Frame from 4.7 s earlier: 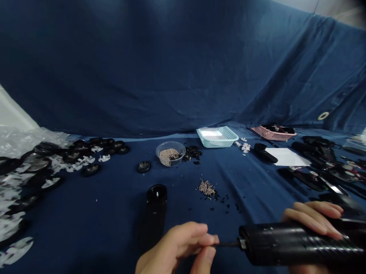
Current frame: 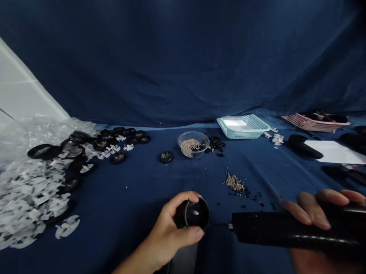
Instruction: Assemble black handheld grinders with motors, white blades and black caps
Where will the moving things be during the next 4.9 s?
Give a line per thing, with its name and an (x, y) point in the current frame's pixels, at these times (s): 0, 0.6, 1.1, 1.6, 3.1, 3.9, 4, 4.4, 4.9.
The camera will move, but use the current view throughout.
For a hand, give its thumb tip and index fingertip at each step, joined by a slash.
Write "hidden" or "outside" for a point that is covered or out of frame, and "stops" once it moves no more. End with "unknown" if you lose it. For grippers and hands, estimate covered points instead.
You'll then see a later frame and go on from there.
black handheld grinder body: (188, 232) (172, 232) (168, 217) (184, 210) (237, 192) (236, 195) (236, 194) (230, 188) (182, 196)
black corded electric screwdriver: hidden hidden hidden outside (298, 267) (290, 268) (291, 269) outside (282, 207)
left hand: (203, 234)/(199, 204) (175, 202)/(180, 184) (171, 188)/(175, 181) (182, 181)/(180, 184) (228, 150)/(197, 147) (231, 151)/(201, 137) (232, 151)/(200, 136) (232, 144)/(203, 127) (190, 164)/(183, 152)

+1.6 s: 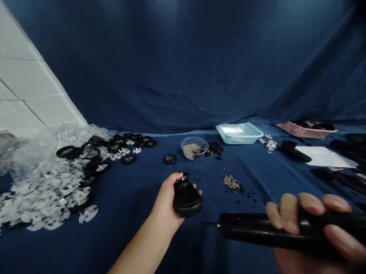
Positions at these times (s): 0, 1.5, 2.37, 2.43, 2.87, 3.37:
black handheld grinder body: (186, 196) (224, 174) (224, 177) (223, 177) (219, 172) (185, 183)
black corded electric screwdriver: (292, 231) (263, 221) (260, 226) (261, 226) (269, 228) (269, 198)
left hand: (184, 174)/(183, 177) (217, 145)/(196, 144) (220, 146)/(199, 138) (220, 146)/(199, 137) (219, 141)/(200, 130) (192, 158)/(186, 151)
right hand: (329, 221)/(325, 203) (233, 201)/(251, 179) (233, 203)/(246, 185) (234, 203)/(245, 185) (251, 206)/(256, 179) (285, 184)/(287, 186)

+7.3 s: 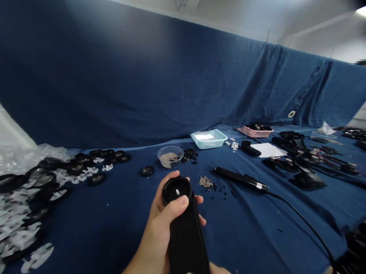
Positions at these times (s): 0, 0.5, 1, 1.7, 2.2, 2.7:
black handheld grinder body: (184, 228) (192, 214) (178, 218) (168, 216) (169, 217) (182, 219)
left hand: (190, 197)/(176, 175) (195, 181)/(179, 171) (186, 192)/(173, 179) (176, 194)/(168, 183) (177, 200)/(170, 187) (189, 210)/(191, 188)

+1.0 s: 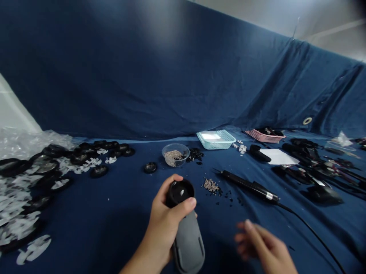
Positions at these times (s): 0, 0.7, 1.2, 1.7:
black handheld grinder body: (186, 227) (173, 221) (174, 221) (188, 225)
left hand: (196, 199)/(181, 181) (184, 198)/(173, 184) (184, 204)/(175, 188) (197, 218)/(198, 191)

